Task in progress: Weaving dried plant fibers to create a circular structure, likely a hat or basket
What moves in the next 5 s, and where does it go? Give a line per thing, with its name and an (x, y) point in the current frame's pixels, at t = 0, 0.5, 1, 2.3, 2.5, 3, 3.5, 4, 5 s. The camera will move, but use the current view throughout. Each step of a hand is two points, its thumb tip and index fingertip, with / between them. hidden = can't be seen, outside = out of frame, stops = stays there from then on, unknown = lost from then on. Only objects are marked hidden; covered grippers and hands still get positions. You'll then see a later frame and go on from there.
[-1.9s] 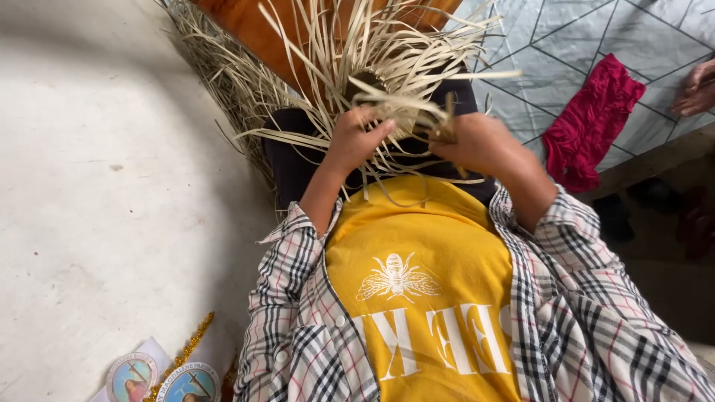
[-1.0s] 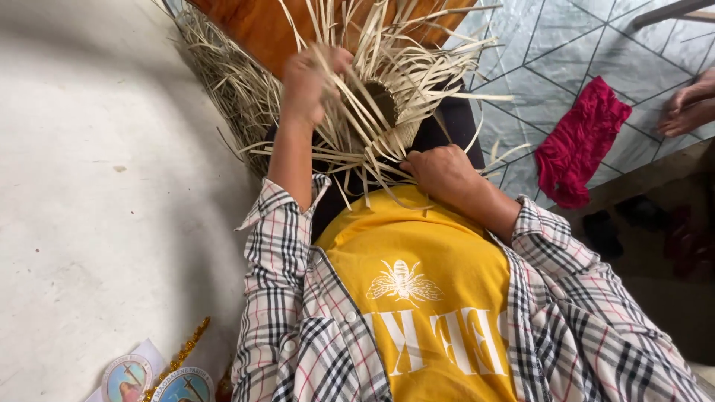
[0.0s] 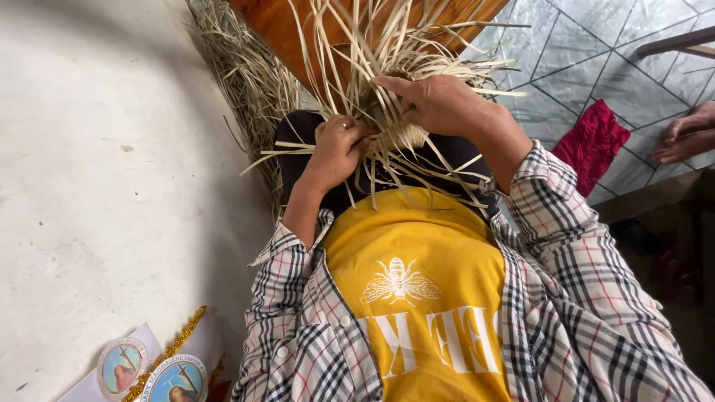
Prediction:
partly woven straw basket: (389, 114) (383, 114) (379, 102) (389, 104) (394, 103) (394, 112) (395, 110) (397, 111) (392, 100)
left hand: (366, 144)/(373, 136) (312, 140)/(316, 138) (381, 124)/(373, 125) (391, 140)/(380, 148) (390, 139)/(381, 146) (401, 124)/(396, 123) (403, 122)/(396, 117) (400, 125)/(395, 121) (388, 114)/(393, 115)
right hand: (411, 112)/(377, 76) (402, 110)/(377, 77) (390, 98)/(387, 60) (350, 31)/(358, 35) unknown

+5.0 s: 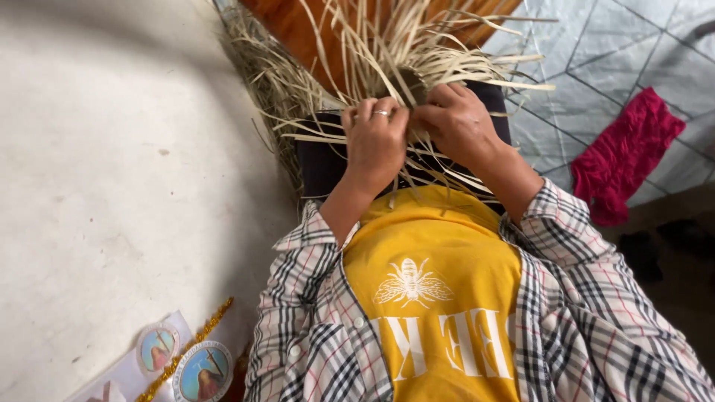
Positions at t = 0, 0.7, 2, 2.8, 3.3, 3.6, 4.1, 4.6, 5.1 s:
partly woven straw basket: (407, 100) (403, 104) (407, 109) (408, 113) (404, 113) (404, 116) (398, 117) (393, 120) (399, 113)
left hand: (402, 115)/(407, 116) (267, 116)/(269, 112) (402, 140)/(393, 143) (383, 151)/(374, 148) (391, 141)/(386, 145) (395, 152)/(391, 156) (395, 157)/(394, 155) (410, 161)/(408, 162) (403, 159)/(393, 173)
right hand: (413, 119)/(413, 116) (419, 116)/(422, 117) (440, 106)/(397, 87) (436, 111)/(422, 107) (439, 121)/(425, 120) (434, 122)/(423, 124) (430, 122)/(406, 108) (392, 126)/(397, 127) (405, 139)/(391, 139)

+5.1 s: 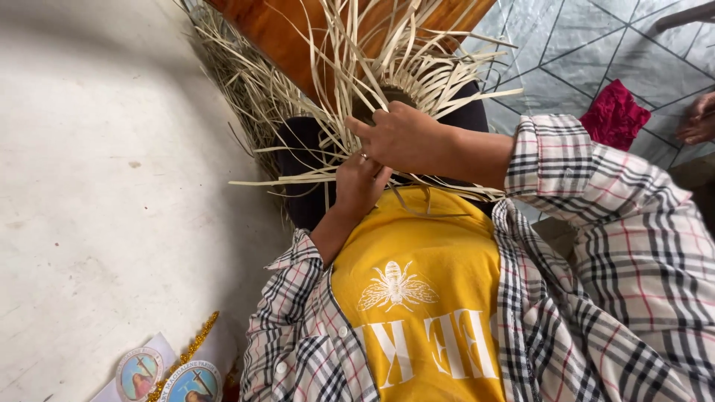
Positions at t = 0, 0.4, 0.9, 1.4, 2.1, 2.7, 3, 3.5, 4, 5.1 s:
left hand: (391, 159)/(381, 173) (393, 165)/(392, 166) (395, 149)/(397, 151) (388, 149)/(394, 146) (394, 151)/(395, 148) (392, 146)/(394, 143) (393, 153)/(391, 155) (402, 148)/(395, 158) (396, 151)/(390, 158) (397, 153)/(392, 163)
right hand: (393, 138)/(378, 138) (328, 16)/(318, 17) (385, 146)/(395, 143) (398, 173)/(399, 165) (412, 150)/(413, 146) (403, 159)/(402, 155) (390, 149)/(392, 155) (387, 141)/(398, 135) (410, 169)/(417, 170) (405, 141)/(422, 138)

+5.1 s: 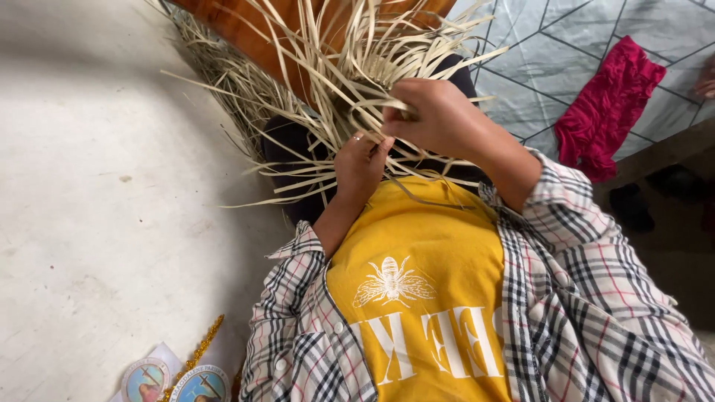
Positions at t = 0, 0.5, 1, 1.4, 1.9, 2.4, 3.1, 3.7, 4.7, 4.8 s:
left hand: (386, 142)/(381, 154) (389, 139)/(386, 137) (389, 134)/(388, 142) (385, 130)/(387, 144) (395, 140)/(393, 133) (388, 135)/(389, 127) (398, 126)/(393, 130) (398, 125)/(390, 138) (386, 120)/(390, 113) (384, 123)/(389, 113)
right hand: (389, 131)/(406, 126) (375, 135)/(382, 134) (422, 163)/(428, 149) (399, 144)/(401, 138) (390, 110)/(403, 108) (426, 169)/(440, 154) (400, 136)/(410, 128) (410, 134)/(411, 116) (402, 172)/(411, 141) (397, 154)/(413, 123)

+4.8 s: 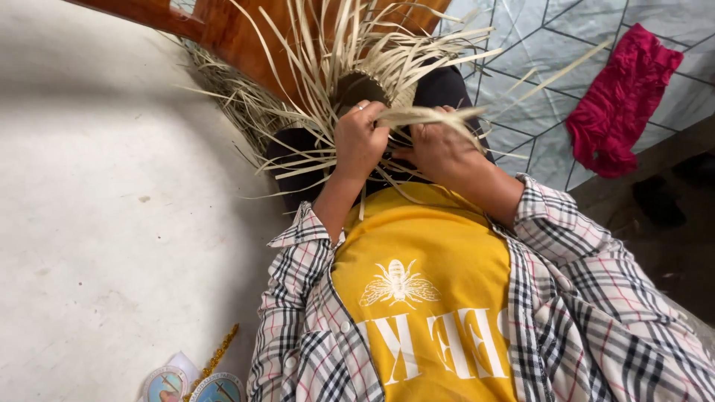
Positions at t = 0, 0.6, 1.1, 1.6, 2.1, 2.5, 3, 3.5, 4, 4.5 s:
partly woven straw basket: (370, 99) (371, 105) (372, 108) (371, 107) (369, 106) (368, 112) (369, 107) (366, 113) (367, 106) (376, 101)
left hand: (383, 125)/(387, 116) (293, 105)/(304, 109) (360, 144)/(359, 139) (278, 156)/(274, 140) (358, 105)/(361, 104) (191, 23)/outside (356, 125)/(361, 115) (208, 19)/(162, 10) (401, 126)/(369, 137) (409, 120)/(396, 117)
right hand: (398, 155)/(412, 124) (410, 151)/(408, 100) (393, 116)/(379, 105) (390, 119)/(392, 112) (379, 132)/(383, 127) (391, 142)/(388, 136) (386, 140)/(387, 138) (384, 149)/(384, 150) (350, 110)/(352, 86) (407, 131)/(412, 122)

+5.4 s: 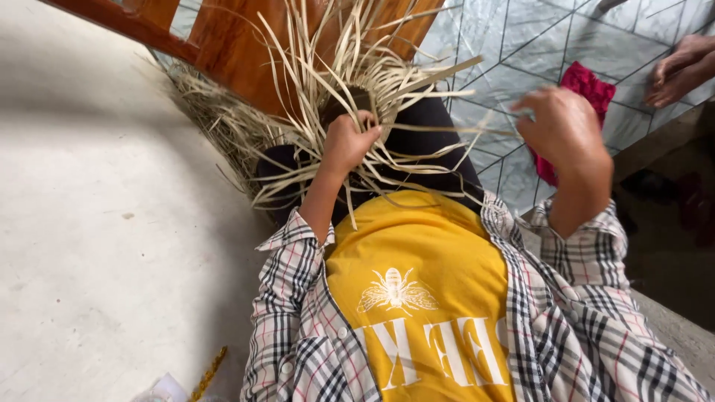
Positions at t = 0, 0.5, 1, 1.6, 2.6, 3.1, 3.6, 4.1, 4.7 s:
partly woven straw basket: (355, 115) (355, 120) (365, 116) (379, 115) (377, 114) (374, 118) (368, 122) (354, 125) (351, 123)
left hand: (379, 129)/(374, 119) (376, 119)/(367, 137) (378, 146)/(376, 140) (392, 120)/(385, 124) (405, 131)/(383, 124) (366, 111)/(360, 134) (372, 161)/(361, 164) (339, 167)/(340, 170) (307, 160)/(301, 146)
right hand: (521, 129)/(518, 112) (384, 141)/(390, 144) (384, 148)/(394, 148) (395, 152)/(406, 155) (475, 120)/(464, 113) (402, 139)/(410, 142) (385, 118)/(368, 82) (383, 131)/(388, 125) (378, 114)/(370, 89)

